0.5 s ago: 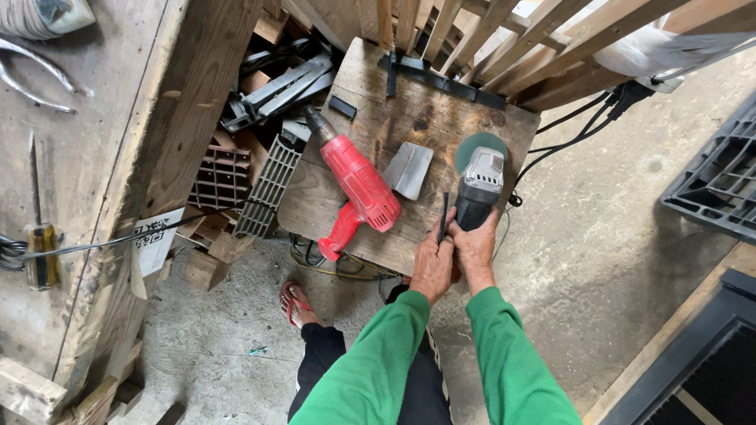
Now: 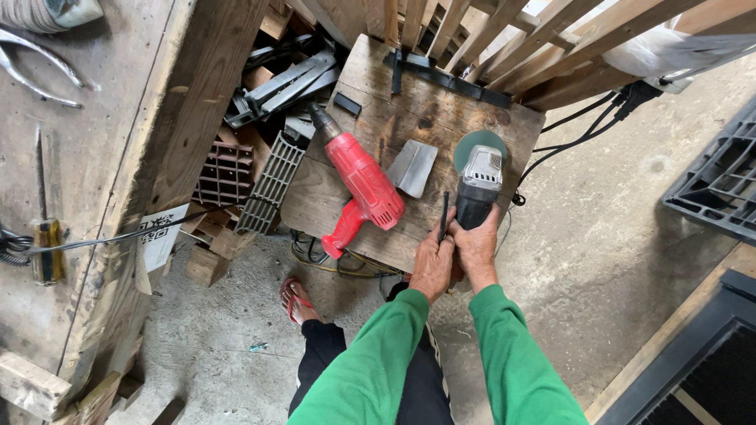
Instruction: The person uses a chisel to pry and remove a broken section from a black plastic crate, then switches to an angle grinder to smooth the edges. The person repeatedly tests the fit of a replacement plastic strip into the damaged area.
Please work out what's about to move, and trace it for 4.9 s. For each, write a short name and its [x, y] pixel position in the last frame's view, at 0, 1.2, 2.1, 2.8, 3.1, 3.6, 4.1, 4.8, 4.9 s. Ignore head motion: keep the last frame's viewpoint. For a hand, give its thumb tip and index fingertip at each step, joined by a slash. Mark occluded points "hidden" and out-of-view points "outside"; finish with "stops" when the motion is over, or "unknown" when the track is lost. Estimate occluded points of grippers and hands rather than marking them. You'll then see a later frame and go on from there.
dark plastic strip: [443, 218] [404, 327] outside outside outside outside outside outside outside
orange and black angle grinder: [477, 195] [457, 211] stops
left hand: [447, 237]/[453, 207] [400, 334]/[419, 358] outside outside outside outside outside outside outside
right hand: [446, 217]/[484, 198] [445, 307]/[445, 271] outside outside outside outside outside outside outside

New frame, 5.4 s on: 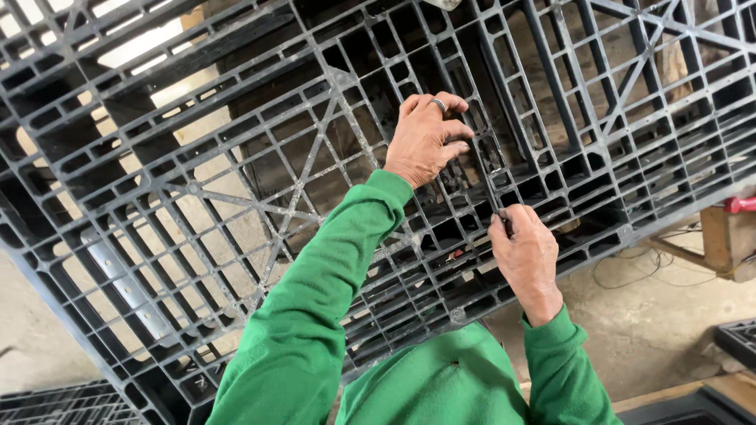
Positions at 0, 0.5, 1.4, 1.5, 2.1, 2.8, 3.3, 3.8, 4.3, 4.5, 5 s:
dark plastic strip: [487, 181] [487, 180] [488, 170] [492, 182] [512, 238] [727, 238] [665, 203] [702, 157] outside outside outside
left hand: [465, 149]/[469, 136] [466, 150]/[471, 143] [474, 142]/[488, 118] [476, 154]/[489, 128] [487, 245]/[520, 235] [710, 239]/[703, 233] [659, 206]/[649, 211] [690, 158]/[673, 163] outside outside outside
right hand: [495, 215]/[502, 216] [497, 208]/[504, 209] [500, 205]/[507, 205] [503, 214]/[505, 217] [519, 243]/[522, 244] [755, 208]/[751, 189] outside outside outside outside outside

